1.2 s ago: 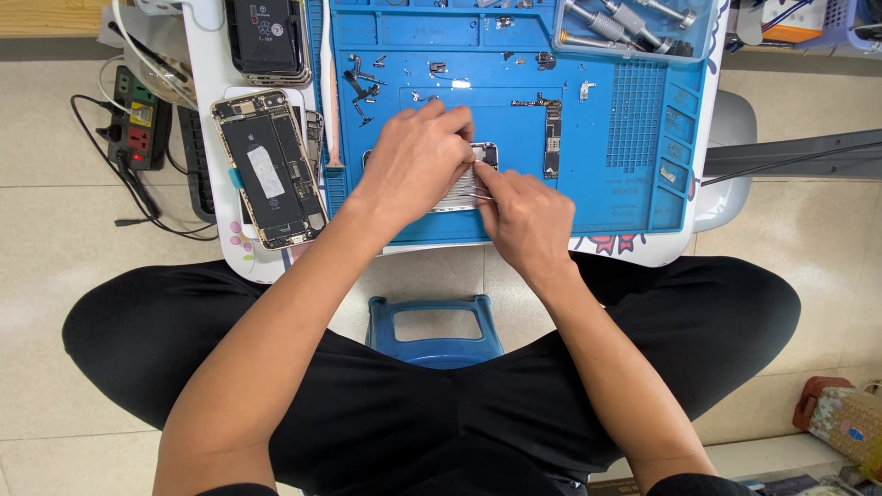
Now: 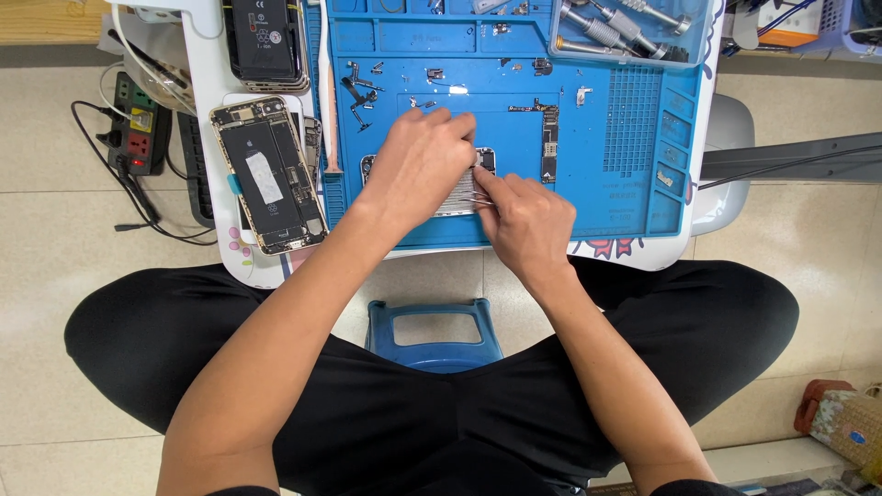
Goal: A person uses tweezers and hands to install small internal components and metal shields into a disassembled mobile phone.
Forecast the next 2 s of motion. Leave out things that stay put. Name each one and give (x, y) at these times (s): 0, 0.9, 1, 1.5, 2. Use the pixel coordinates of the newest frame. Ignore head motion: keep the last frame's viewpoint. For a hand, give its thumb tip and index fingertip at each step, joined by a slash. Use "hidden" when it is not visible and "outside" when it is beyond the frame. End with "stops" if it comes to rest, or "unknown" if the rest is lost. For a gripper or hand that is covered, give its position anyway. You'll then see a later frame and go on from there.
curved metal tweezers: (482, 201) (486, 199) (492, 199) (522, 174) (506, 179)
right hand: (481, 190)/(481, 179) (481, 184)/(484, 178) (484, 184)/(483, 176) (510, 172)/(521, 163) (499, 177)/(498, 173)

